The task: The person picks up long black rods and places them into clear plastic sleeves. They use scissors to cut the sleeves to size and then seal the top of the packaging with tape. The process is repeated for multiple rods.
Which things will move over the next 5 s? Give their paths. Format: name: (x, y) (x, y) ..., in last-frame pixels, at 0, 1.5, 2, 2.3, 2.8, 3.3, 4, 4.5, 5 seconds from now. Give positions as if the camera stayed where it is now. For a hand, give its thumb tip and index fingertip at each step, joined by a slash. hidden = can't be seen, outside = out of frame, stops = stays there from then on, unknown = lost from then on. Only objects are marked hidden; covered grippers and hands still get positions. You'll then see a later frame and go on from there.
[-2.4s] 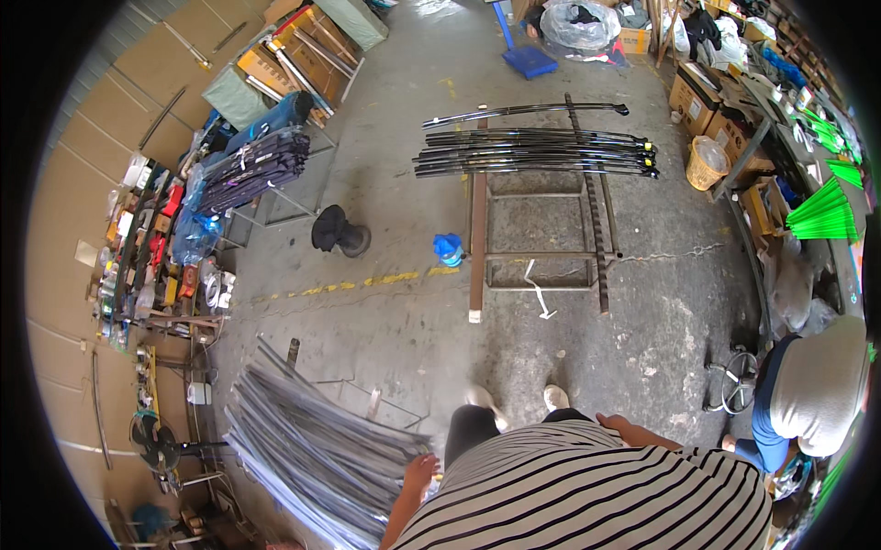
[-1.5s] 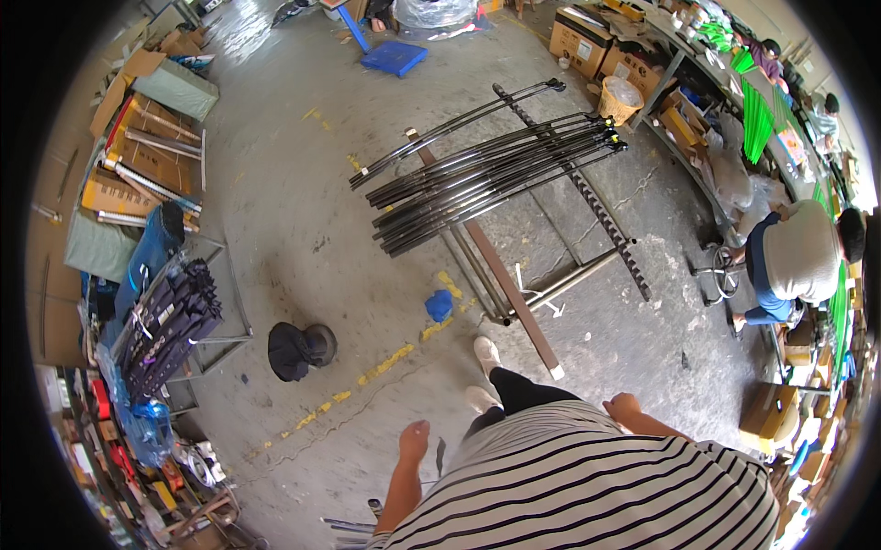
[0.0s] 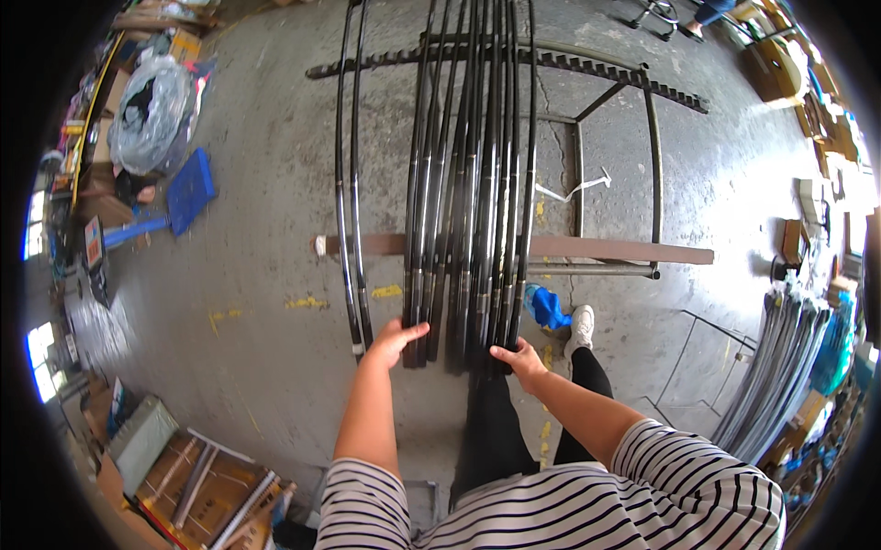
bundle of long black rods: (471, 172) (521, 159) (672, 130) (786, 162) hidden hidden hidden hidden hidden
left hand: (429, 326)/(425, 322) (540, 383)/(522, 337) (697, 457)/(680, 411) (769, 463)/(777, 406) (824, 447)/(849, 390) (859, 325)/(865, 281) unknown
right hand: (493, 350)/(497, 342) (543, 373)/(537, 328) (674, 448)/(673, 376) (776, 467)/(786, 387) (825, 449)/(849, 394) unknown

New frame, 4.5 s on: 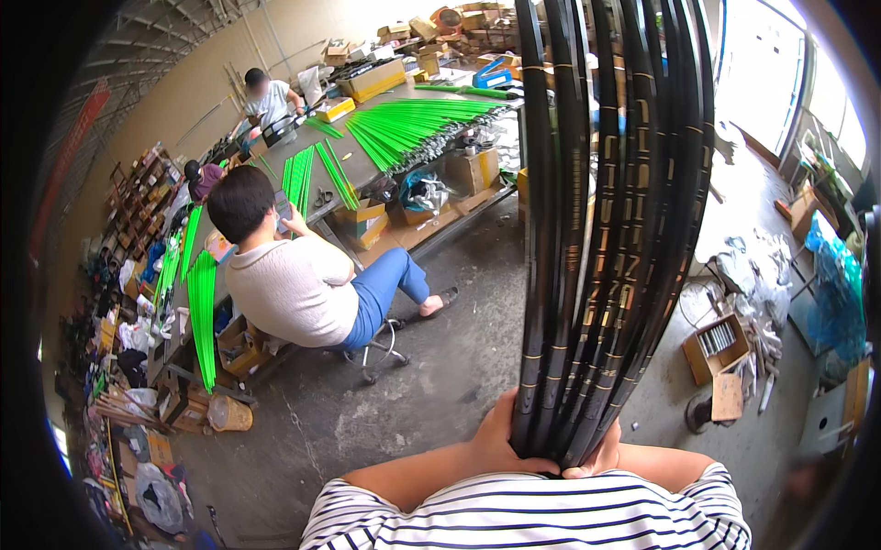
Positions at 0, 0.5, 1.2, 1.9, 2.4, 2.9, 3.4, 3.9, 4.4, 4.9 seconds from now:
bundle of long black rods: (615, 220) (639, 68) (651, 48) (628, 47) (594, 41) (549, 51) (506, 65) (486, 76) (484, 82) (511, 77)
left hand: (553, 465)/(543, 389) (640, 242)/(621, 195) (670, 141)/(647, 120) (654, 102)/(634, 91) (640, 86)/(618, 84) (594, 76)/(577, 78) (546, 79)/(536, 83) (522, 83)/(516, 90) (515, 82)/(509, 90) (552, 110)/(549, 115)
right hand: (566, 471)/(582, 389) (637, 226)/(628, 188) (671, 128)/(652, 112) (658, 99)/(644, 90) (642, 82)/(623, 82) (594, 71)/(579, 74) (545, 73)/(534, 81) (521, 76)/(513, 85) (511, 83)/(505, 91) (547, 83)/(546, 82)

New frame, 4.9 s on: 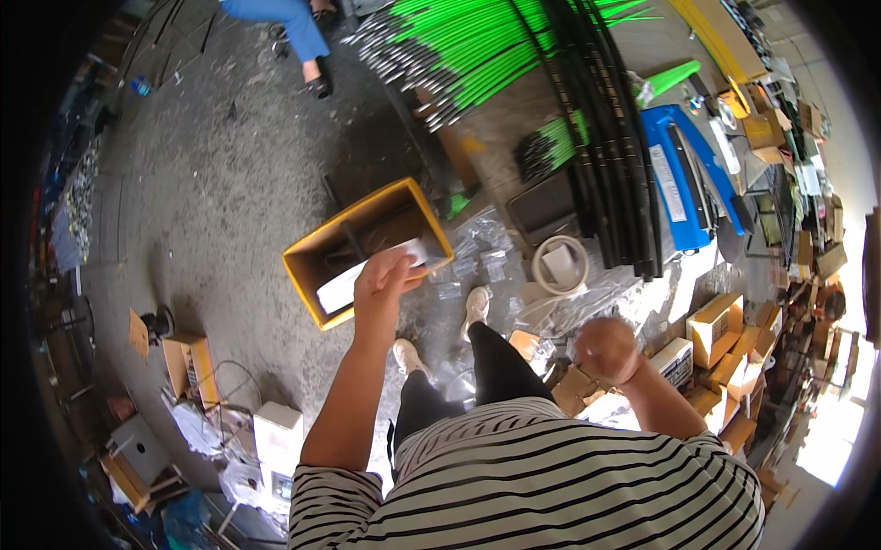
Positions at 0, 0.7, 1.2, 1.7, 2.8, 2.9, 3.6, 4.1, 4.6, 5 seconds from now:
black rod with yellow tip: hidden hidden hidden hidden hidden hidden hidden hidden (582, 107) (655, 172)
clear plastic sleeve: (417, 253) (430, 257) (430, 257) (431, 265) (437, 282) (435, 294) (502, 426) (511, 391) (462, 386) (456, 382)
blue round-seat stool: hidden (517, 422) (483, 385) (484, 379) (484, 379) (484, 379) (484, 379) hidden hidden hidden
left hand: (418, 273)/(419, 259) (518, 438)/(517, 429) (495, 401)/(485, 390) (436, 275)/(430, 269) (427, 279)/(431, 273) (426, 293)/(432, 283) (492, 433)/(495, 415) (491, 386)/(490, 375) (447, 384)/(446, 375) (447, 381)/(447, 374)
right hand: (585, 336)/(591, 333) (563, 356)/(569, 353) (545, 349)/(559, 346) (519, 354)/(536, 346) (519, 336)/(528, 333) (520, 337)/(528, 333) (521, 410)/(516, 399) (544, 363)/(539, 352) (574, 203)/(582, 199) (583, 287)/(576, 289)

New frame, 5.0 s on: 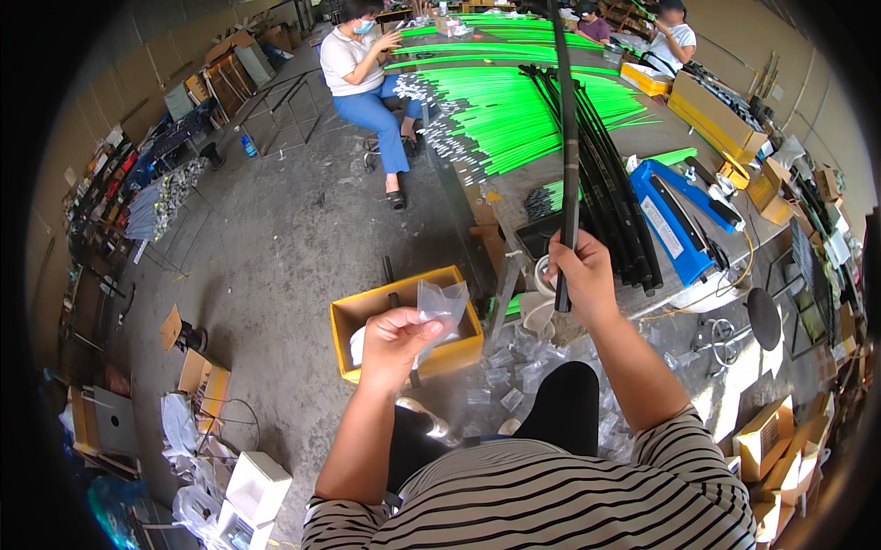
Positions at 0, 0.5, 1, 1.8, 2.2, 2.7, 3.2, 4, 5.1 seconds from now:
black rod with yellow tip: (569, 124) (592, 116) (582, 113) (457, 36) (428, 42) (438, 30) (294, 78) (307, 28) (368, 92)
clear plastic sleeve: (440, 308) (473, 334) (457, 332) (452, 303) (412, 265) (405, 235) (380, 223) (373, 104) (396, 105)
white roll of plastic tubing: (362, 344) (362, 344) (362, 344) (362, 344) (362, 344) (362, 344) (362, 344) (384, 378) (384, 375)
left hand: (435, 326)/(437, 321) (464, 342)/(467, 336) (452, 337)/(457, 328) (431, 274)/(452, 272) (393, 220)/(392, 192) (441, 299)/(439, 292) (410, 266)/(427, 249) (371, 156)/(378, 131) (390, 116)/(395, 100)
right hand: (556, 237)/(553, 244) (651, 53)/(580, 75) (633, 78)/(557, 111) (438, 76)/(411, 90) (401, 181)/(411, 190) (431, 184)/(429, 166) (398, 141)/(401, 143) outside outside

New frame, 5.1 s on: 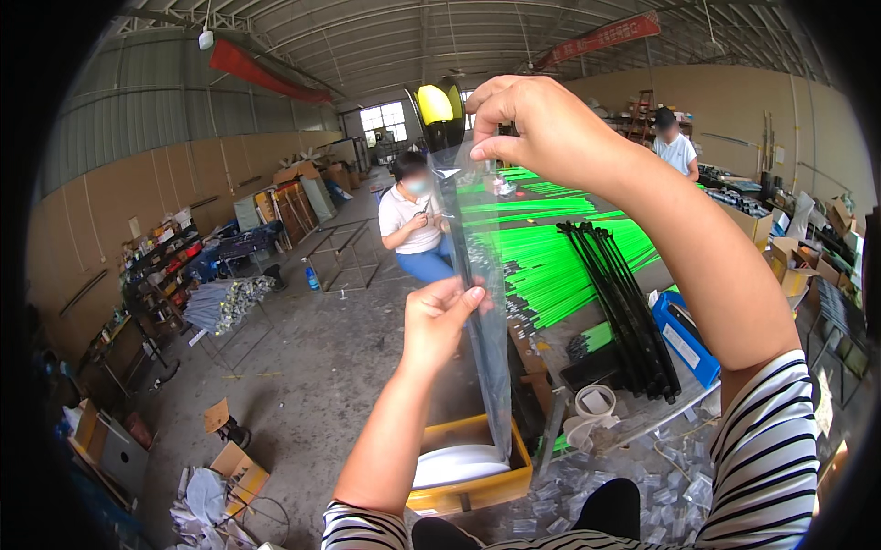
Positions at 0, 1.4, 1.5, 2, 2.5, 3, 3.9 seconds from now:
black rod with yellow tip: (467, 275) (474, 258) (474, 258) (478, 259) (490, 276) (494, 284) (502, 291)
clear plastic sleeve: (480, 282) (488, 259) (488, 260) (493, 260) (507, 269) (511, 277) (520, 285)
left hand: (481, 292)/(482, 281) (490, 329)/(490, 320) (493, 330)/(492, 320) (492, 328)/(496, 323) (500, 345)/(506, 340) (506, 362)/(510, 360) (514, 367)/(515, 367)
right hand: (487, 151)/(492, 134) (484, 71)/(488, 53) (481, 67)/(486, 53) (471, 45)/(490, 43) (481, 54)/(502, 81) (486, 87)/(482, 93) (504, 109)/(492, 107)

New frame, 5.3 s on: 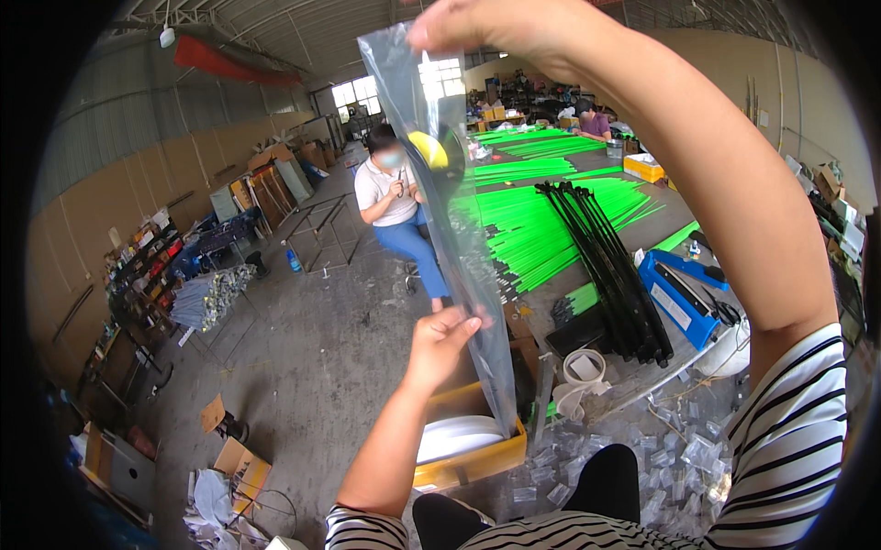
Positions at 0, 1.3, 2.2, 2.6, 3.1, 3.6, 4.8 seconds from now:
black rod with yellow tip: (461, 289) (343, 341) (334, 441) (302, 462) (268, 473) (262, 484) (221, 495)
clear plastic sleeve: (458, 247) (341, 325) (330, 432) (298, 450) (264, 462) (260, 475) (220, 483)
black-handled scissors: (723, 310) (723, 310) (723, 310) (723, 310) (737, 311) (750, 314) (438, 507)
left hand: (474, 321)/(480, 315) (459, 404)/(444, 397) (323, 435)/(325, 433) (275, 453)/(276, 449) (267, 465)/(273, 463) (247, 477)/(256, 475) (196, 487)/(205, 479)
right hand: (434, 38)/outside (382, 376)/(369, 358) (615, 399)/(612, 392) (719, 311)/(717, 312) (750, 309)/(745, 308) (761, 303)/(763, 304) (432, 497)/(430, 532)

